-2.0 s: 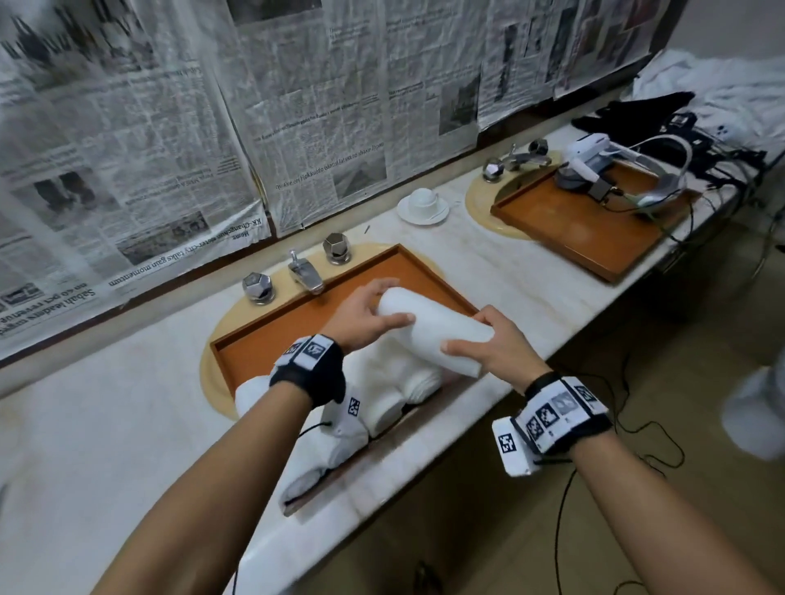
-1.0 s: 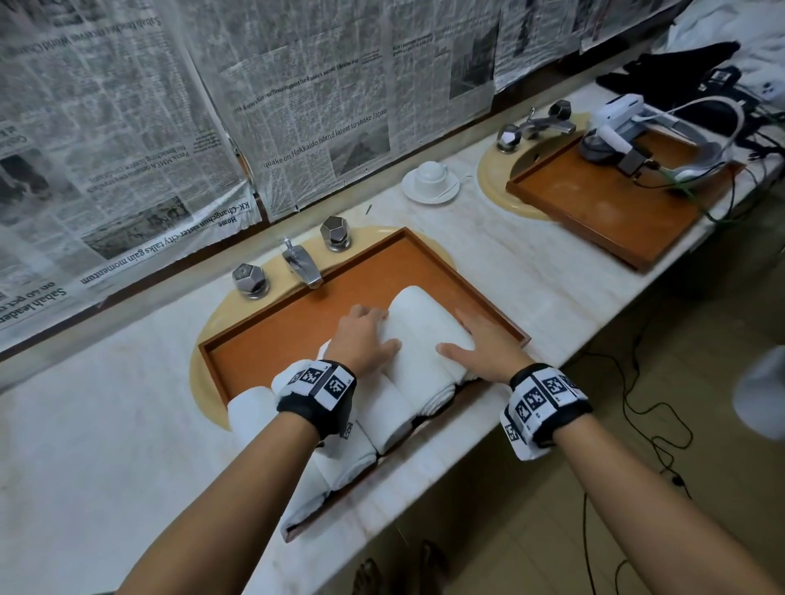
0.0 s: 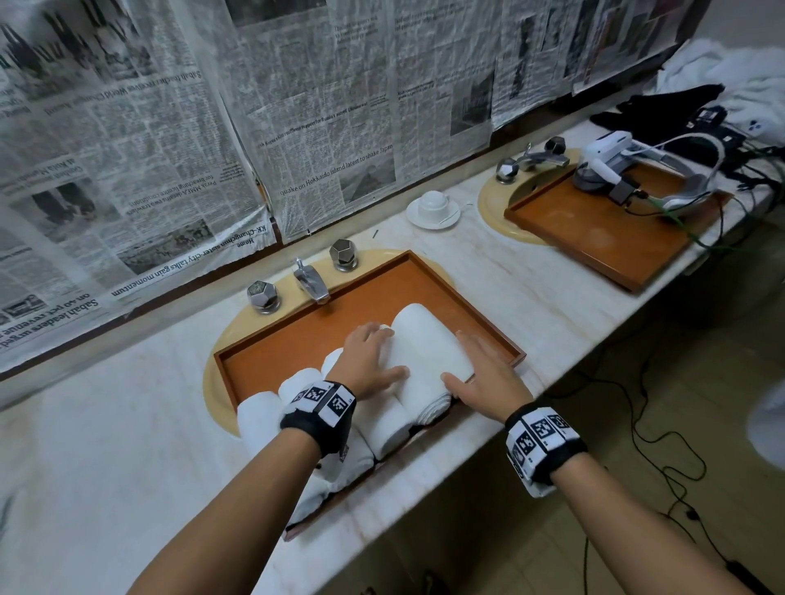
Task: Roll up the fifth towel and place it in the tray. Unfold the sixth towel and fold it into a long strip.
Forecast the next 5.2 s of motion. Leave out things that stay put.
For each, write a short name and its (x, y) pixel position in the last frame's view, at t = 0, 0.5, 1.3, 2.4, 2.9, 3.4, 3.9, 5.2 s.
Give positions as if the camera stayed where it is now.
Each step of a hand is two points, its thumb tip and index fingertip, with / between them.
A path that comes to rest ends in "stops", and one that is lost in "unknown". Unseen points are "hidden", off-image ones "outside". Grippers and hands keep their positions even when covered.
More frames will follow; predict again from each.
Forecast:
left hand: (406, 368)/(390, 331) (324, 401)/(305, 365) outside outside outside outside outside outside
right hand: (444, 374)/(458, 333) (353, 401)/(361, 349) outside outside outside (72, 562)/(83, 533) outside (75, 570)/(81, 571)

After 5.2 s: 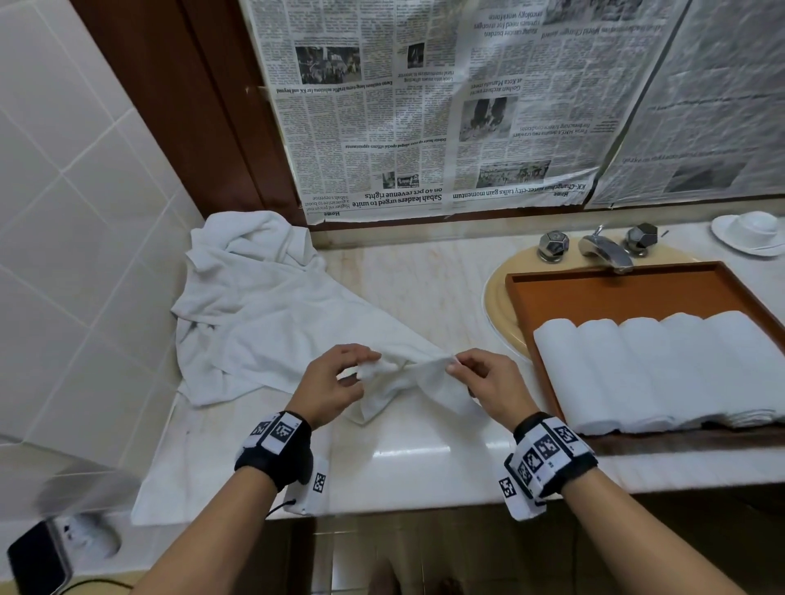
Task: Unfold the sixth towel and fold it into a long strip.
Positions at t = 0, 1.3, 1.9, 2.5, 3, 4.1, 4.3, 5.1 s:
white hand towel: (362, 343) (395, 382) (414, 473) (423, 576) (418, 464) (408, 367) (410, 361) (413, 361)
left hand: (359, 387)/(376, 359) (407, 417)/(399, 428) (427, 476)/(412, 485) (314, 422)/(318, 431) (285, 325)/(284, 339) (327, 258)/(321, 264) (333, 251)/(328, 254) (371, 286)/(363, 269)
right hand: (450, 366)/(451, 370) (476, 444)/(483, 450) (475, 511)/(481, 514) (541, 450)/(546, 457) (566, 310)/(573, 319) (477, 251)/(483, 252) (470, 249)/(476, 248) (439, 287)/(449, 267)

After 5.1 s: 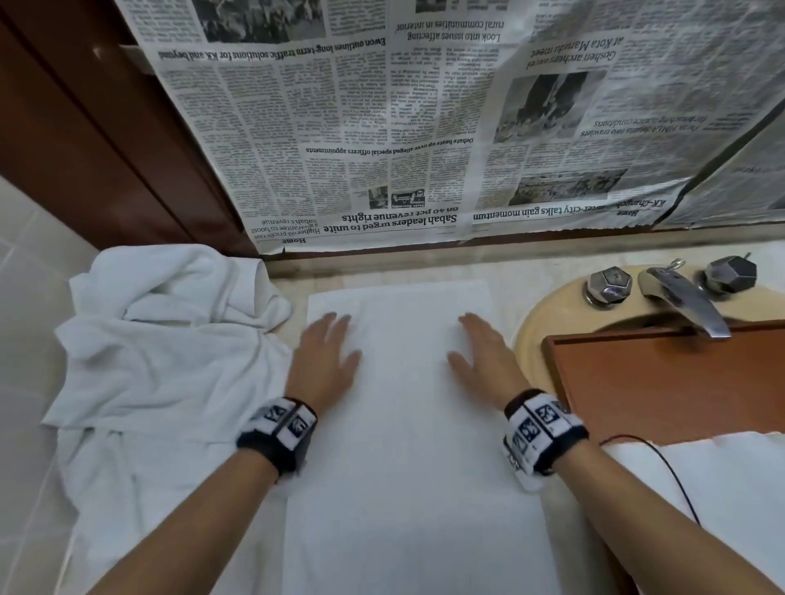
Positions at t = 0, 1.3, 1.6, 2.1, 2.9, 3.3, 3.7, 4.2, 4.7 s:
white hand towel: (413, 454) (410, 439) (410, 439) (410, 439) (416, 447) (424, 437) (420, 440) (399, 449) (353, 451)
left hand: (353, 349)/(341, 318) (363, 328)/(359, 300) (367, 328)/(355, 302) (372, 395)/(360, 358) (485, 316)/(471, 304) (484, 311)/(476, 305) (467, 301)/(467, 295) (414, 310)/(426, 307) (306, 322)/(310, 313)
right hand: (450, 352)/(463, 317) (432, 323)/(438, 293) (427, 334)/(439, 305) (432, 399)/(437, 367) (512, 413)/(517, 407) (512, 446)/(516, 431) (509, 409)/(514, 400) (466, 432)/(472, 423) (330, 431)/(328, 420)

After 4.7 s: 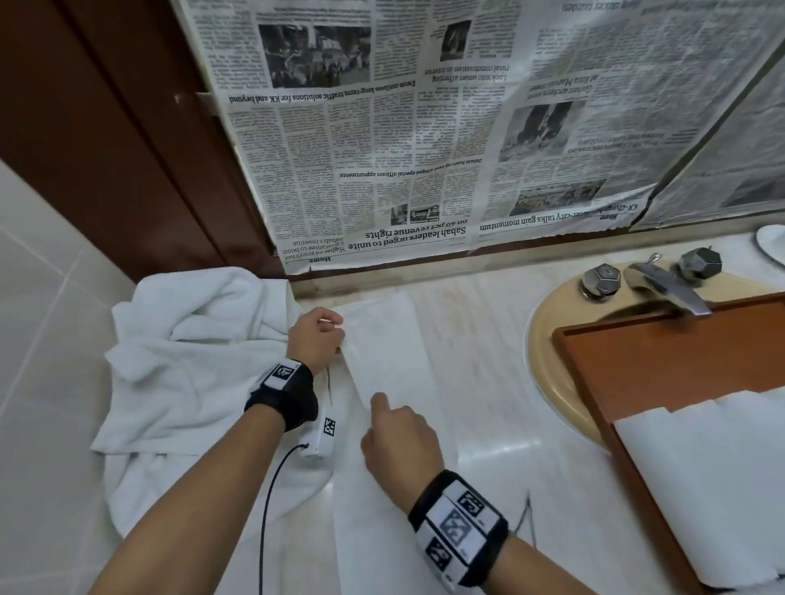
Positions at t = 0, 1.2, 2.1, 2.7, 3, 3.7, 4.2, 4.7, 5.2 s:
white hand towel: (392, 454) (396, 465) (463, 475) (460, 488) (454, 487) (438, 489) (464, 475) (473, 471) (478, 481)
left hand: (336, 334)/(340, 325) (343, 359)/(340, 341) (426, 403)/(408, 415) (402, 412)/(398, 430) (396, 424)/(396, 435) (393, 445)/(385, 422) (419, 435)/(413, 416) (448, 511)/(433, 518) (435, 519)/(428, 529)
right hand: (382, 426)/(378, 416) (400, 423)/(405, 385) (477, 517)/(491, 512) outside/(427, 566) outside (426, 580)/(424, 537) (501, 472)/(501, 429) outside outside

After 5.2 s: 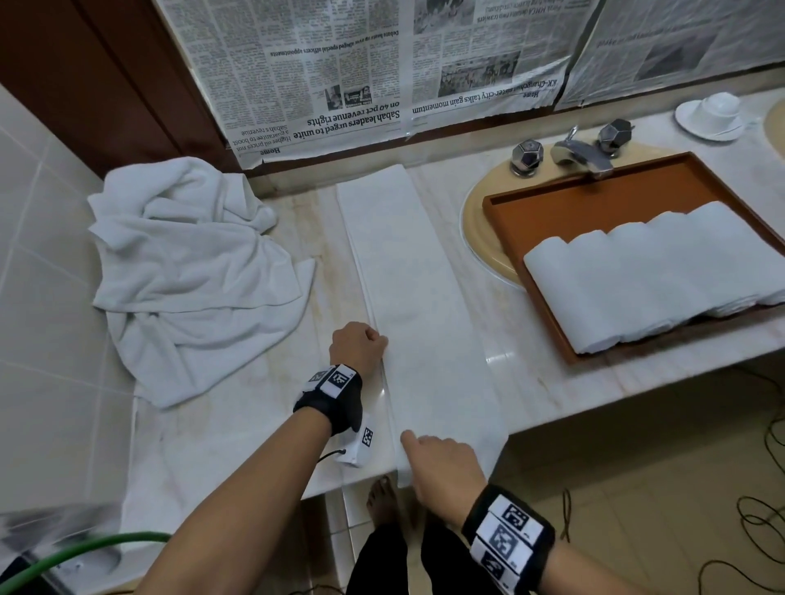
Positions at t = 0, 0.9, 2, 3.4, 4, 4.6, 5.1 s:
white hand towel: (420, 321) (406, 317) (422, 321) (418, 306) (415, 298) (409, 286) (411, 288)
left hand: (380, 341)/(377, 351) (404, 387)/(396, 351) (411, 411)/(398, 377) (396, 286)/(389, 261) (385, 249)/(378, 228) (361, 219)/(352, 203) (356, 220)/(341, 205)
right hand: (422, 467)/(411, 441) (427, 393)/(428, 358) (459, 396)/(459, 357) (408, 281)/(399, 259) (405, 244)/(402, 223) (397, 214)/(394, 194) (407, 208)/(408, 188)

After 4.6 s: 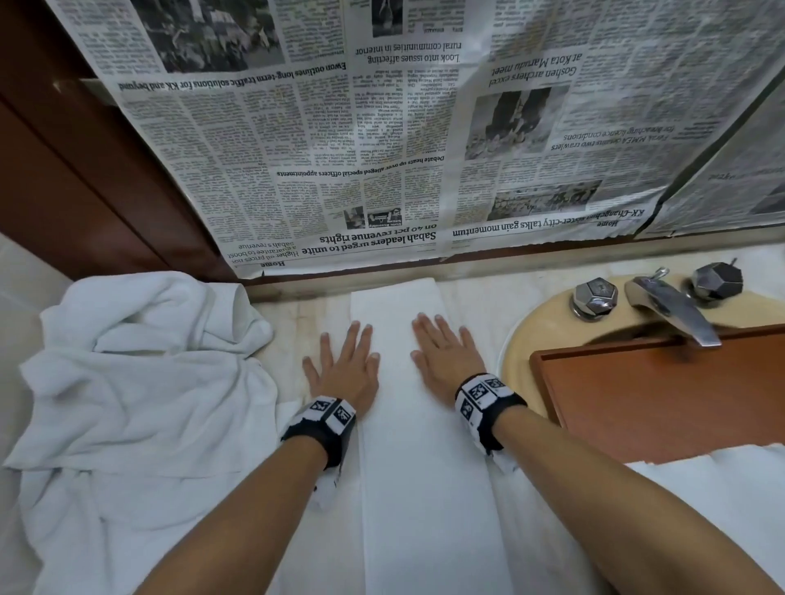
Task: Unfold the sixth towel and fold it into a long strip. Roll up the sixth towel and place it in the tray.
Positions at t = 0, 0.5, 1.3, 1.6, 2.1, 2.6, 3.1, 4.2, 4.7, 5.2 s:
white hand towel: (421, 454) (423, 458) (419, 491) (418, 504) (417, 474) (412, 470) (408, 493) (418, 502) (418, 513) (418, 501)
left hand: (372, 354)/(365, 327) (366, 354)/(351, 327) (394, 414)/(375, 377) (392, 446)/(373, 403) (392, 423)/(381, 385) (394, 514)/(384, 464) outside outside outside outside
right hand: (418, 351)/(418, 320) (432, 346)/(437, 315) (408, 409)/(414, 372) (427, 478)/(423, 433) (415, 424)/(416, 385) (423, 537)/(421, 469) outside outside outside outside

